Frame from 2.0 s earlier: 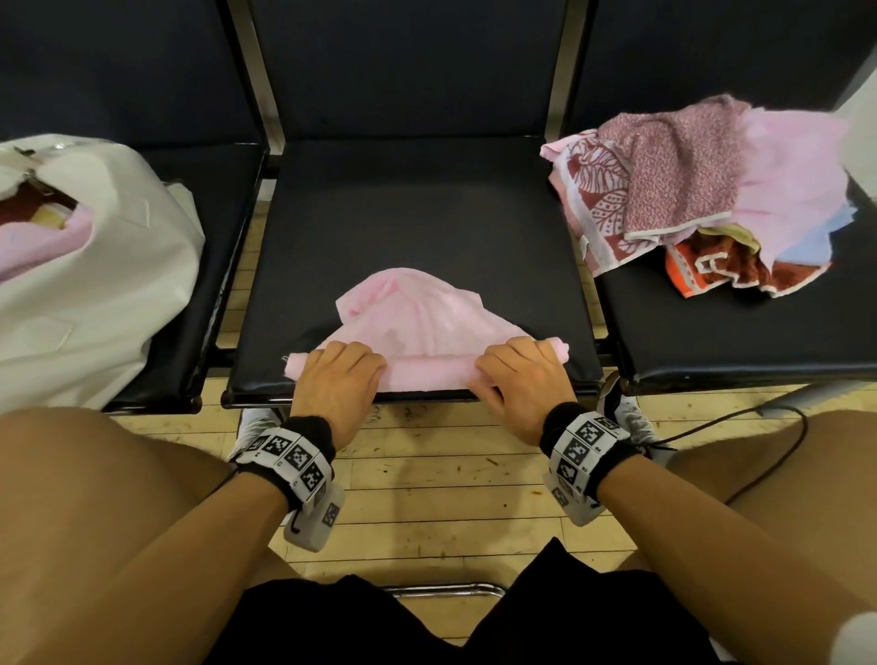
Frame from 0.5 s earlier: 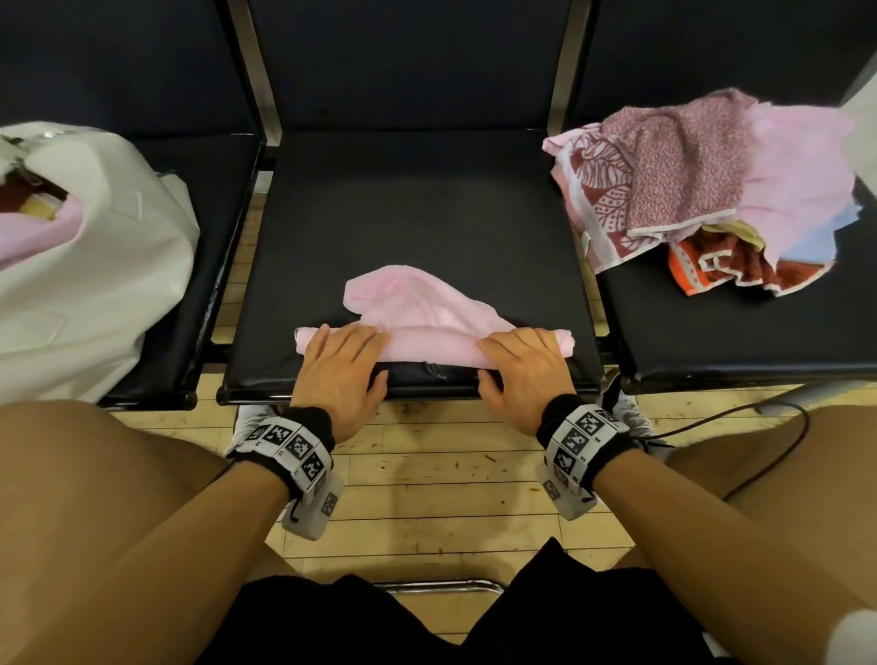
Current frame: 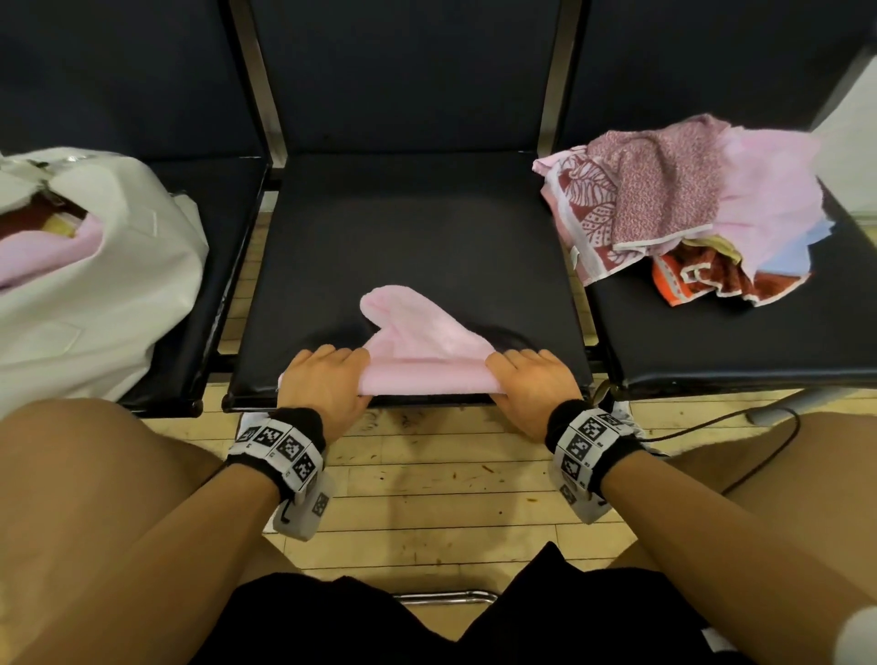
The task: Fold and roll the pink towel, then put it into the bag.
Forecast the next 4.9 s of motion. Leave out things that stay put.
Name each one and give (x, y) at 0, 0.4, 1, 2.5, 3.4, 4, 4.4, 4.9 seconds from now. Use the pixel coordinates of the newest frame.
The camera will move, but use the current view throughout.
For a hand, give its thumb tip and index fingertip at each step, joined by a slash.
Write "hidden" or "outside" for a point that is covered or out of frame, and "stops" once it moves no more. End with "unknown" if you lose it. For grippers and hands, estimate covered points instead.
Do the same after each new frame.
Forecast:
plain pink towel: (428, 359) (412, 307) (396, 147) (409, 324) (406, 323) (411, 336) (412, 344) (416, 358)
left hand: (367, 389)/(360, 374) (287, 332)/(290, 311) (205, 140)/(196, 107) (372, 370)/(373, 354) (374, 365)/(373, 350) (381, 348)/(377, 354) (385, 358)/(378, 346) (386, 357)/(380, 360)
right hand: (495, 393)/(496, 373) (546, 312)/(523, 289) (585, 85)/(575, 59) (461, 361)/(454, 340) (461, 352)/(457, 336) (469, 368)/(462, 354) (460, 355)/(456, 338) (471, 377)/(454, 364)

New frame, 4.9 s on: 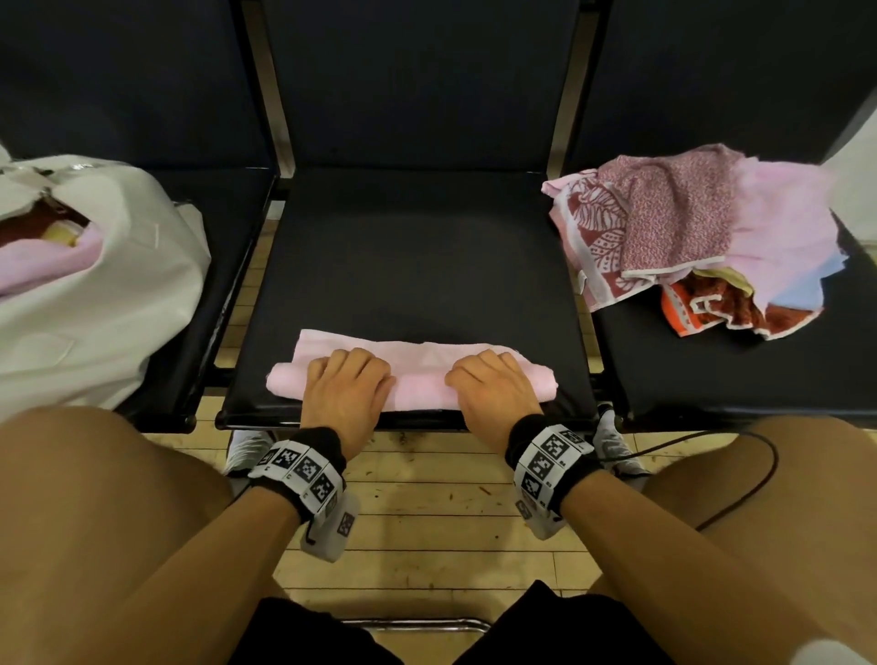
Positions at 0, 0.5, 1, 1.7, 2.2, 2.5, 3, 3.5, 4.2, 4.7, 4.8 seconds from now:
plain pink towel: (415, 381) (417, 380) (419, 392) (422, 381) (405, 383) (335, 322) (101, 213) outside outside outside outside
left hand: (384, 380)/(379, 383) (399, 405)/(389, 385) (399, 387)/(384, 391) (410, 404)/(388, 358) (394, 397)/(367, 374) (327, 338)/(299, 311) (96, 237)/(76, 222) outside outside outside outside
right hand: (471, 403)/(454, 389) (458, 403)/(451, 382) (461, 408)/(453, 395) (448, 402)/(463, 367) (447, 398)/(449, 370) (379, 340)/(390, 308) (153, 215)/(185, 191) outside/(12, 192) outside outside outside

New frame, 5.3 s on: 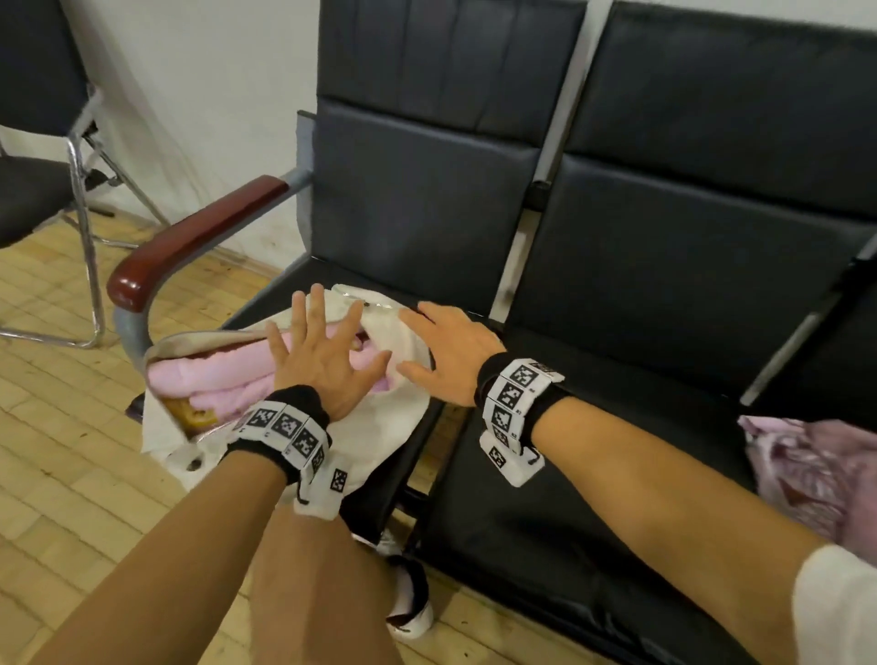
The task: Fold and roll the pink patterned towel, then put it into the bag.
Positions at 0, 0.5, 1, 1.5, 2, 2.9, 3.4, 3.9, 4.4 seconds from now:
pink leaf-patterned towel: (819, 480) (819, 480) (819, 480) (836, 484) (735, 476) (602, 438) (593, 429) (610, 410) (641, 352)
left hand: (387, 347)/(356, 295) (650, 426)/(634, 357) (791, 479)/(776, 410) (804, 500)/(791, 432) (830, 520)/(808, 429) (631, 283)/(629, 256) (619, 349)/(618, 337) (593, 281)/(597, 294) (673, 139)/(691, 145)
right hand: (401, 361)/(402, 310) (673, 457)/(685, 392) (833, 551)/(842, 495) outside (823, 476)/(843, 478) (633, 335)/(616, 267) (732, 266)/(733, 278) outside/(842, 328) outside

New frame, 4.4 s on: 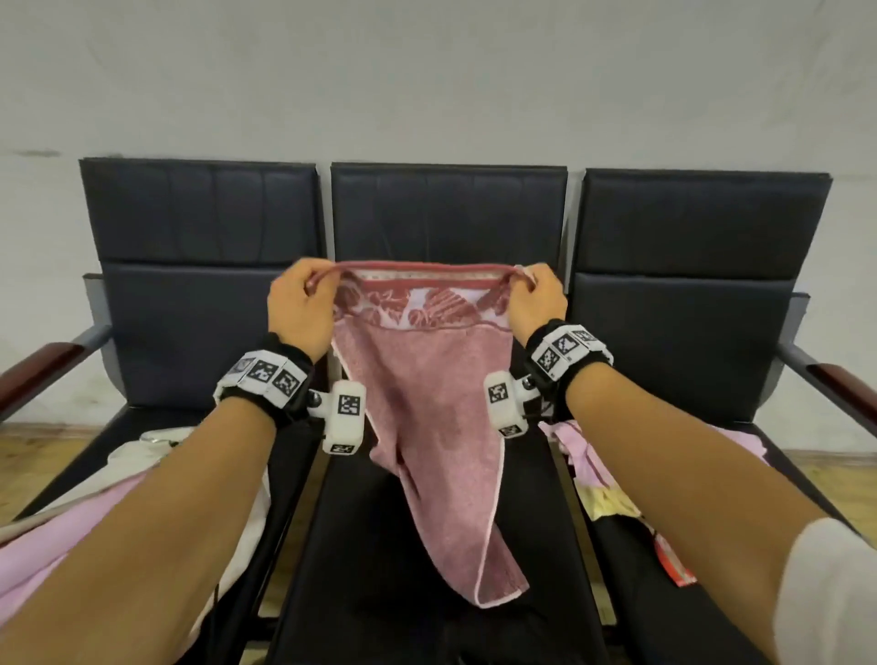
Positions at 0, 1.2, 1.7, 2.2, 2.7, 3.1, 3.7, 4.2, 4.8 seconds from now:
pink leaf-patterned towel: (436, 404) (419, 503) (425, 531) (428, 537) (425, 537) (421, 543) (422, 543) (429, 551) (430, 546)
left hand: (329, 273)/(339, 275) (350, 601)/(334, 613) outside/(356, 658) (346, 652)/outside outside/(371, 658) (358, 662)/(366, 644) outside/(371, 659) (368, 659)/(371, 627) outside/(379, 646)
right hand: (520, 272)/(515, 284) (525, 580)/(516, 582) (530, 642)/(527, 624) (522, 628)/(527, 615) (499, 658)/(495, 634) (504, 638)/(490, 634) (498, 660)/(490, 643) (497, 644)/(486, 635) (493, 651)/(484, 638)

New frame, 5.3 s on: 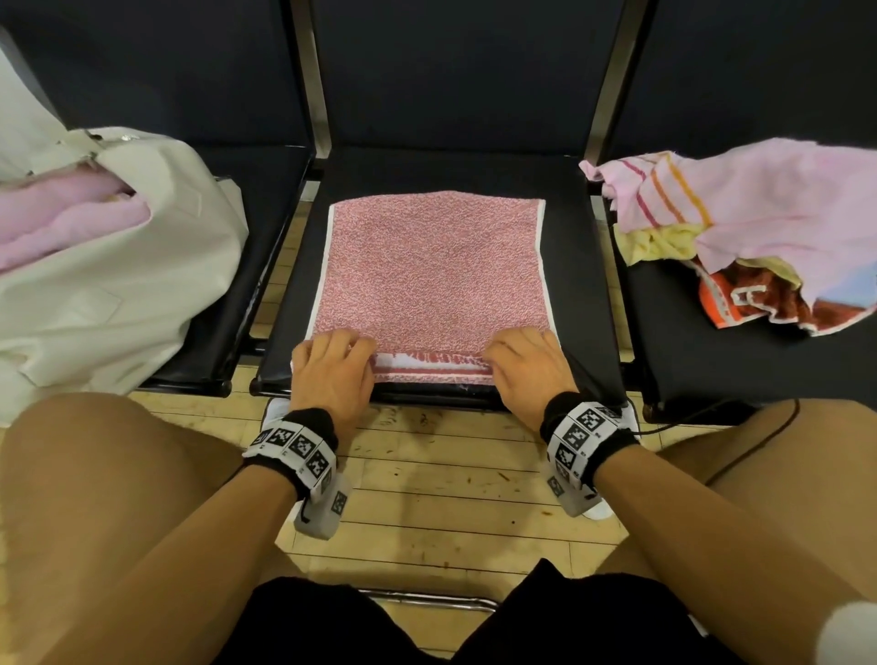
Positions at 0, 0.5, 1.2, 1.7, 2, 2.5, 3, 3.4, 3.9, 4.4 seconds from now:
pink leaf-patterned towel: (434, 285) (435, 284) (437, 295) (438, 312) (439, 314) (440, 315) (441, 327) (440, 327) (441, 342) (442, 346)
left hand: (364, 370)/(370, 355) (373, 368)/(373, 358) (386, 371)/(384, 358) (380, 367)/(380, 355) (375, 372)/(383, 363) (381, 365)/(383, 353) (388, 364)/(388, 365) (390, 366)/(390, 355) (386, 361)/(390, 351) (394, 360)/(394, 347)
right hand: (503, 370)/(490, 362) (499, 376)/(485, 359) (487, 382)/(481, 368) (496, 363)/(488, 353) (491, 366)/(493, 366) (494, 366)/(492, 362) (501, 376)/(486, 365) (492, 371)/(485, 358) (506, 368)/(491, 366) (494, 361)/(487, 348)

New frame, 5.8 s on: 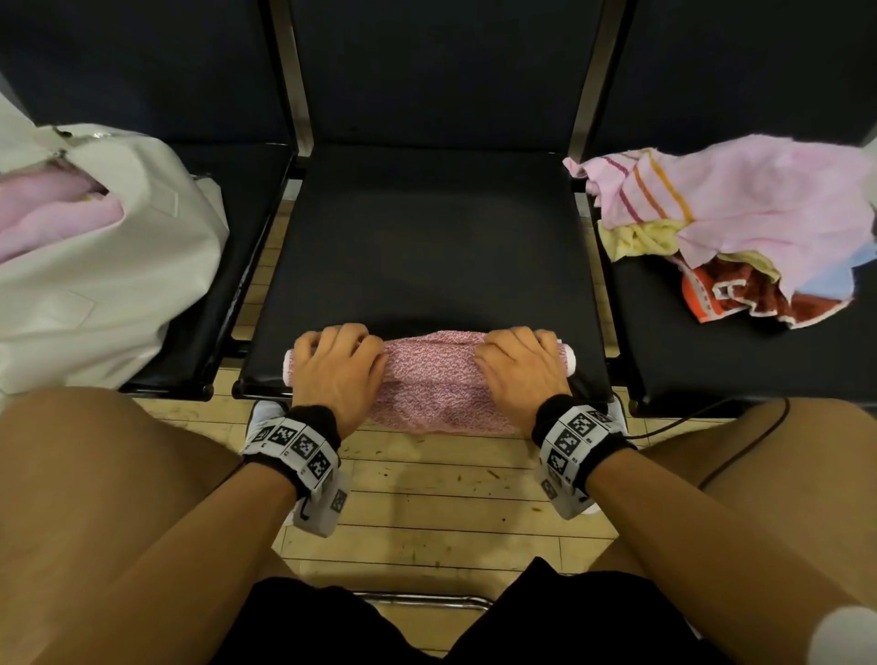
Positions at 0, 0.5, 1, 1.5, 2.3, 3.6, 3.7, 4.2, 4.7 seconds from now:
pink leaf-patterned towel: (432, 373) (432, 371) (431, 281) (422, 306) (421, 333) (424, 354) (424, 355) (423, 350) (428, 360)
left hand: (380, 355)/(376, 351) (379, 367)/(375, 340) (320, 251)/(337, 223) (331, 362)/(365, 324) (385, 370)/(389, 347) (393, 362)/(387, 353) (389, 363)/(390, 349) (400, 373)/(396, 351) (390, 366)/(389, 351)
right hand: (485, 360)/(481, 357) (494, 366)/(479, 340) (533, 230)/(503, 195) (537, 374)/(495, 338) (493, 355)/(480, 329) (478, 353)/(482, 339) (481, 354)/(477, 344) (462, 365)/(464, 350) (478, 358)/(470, 354)

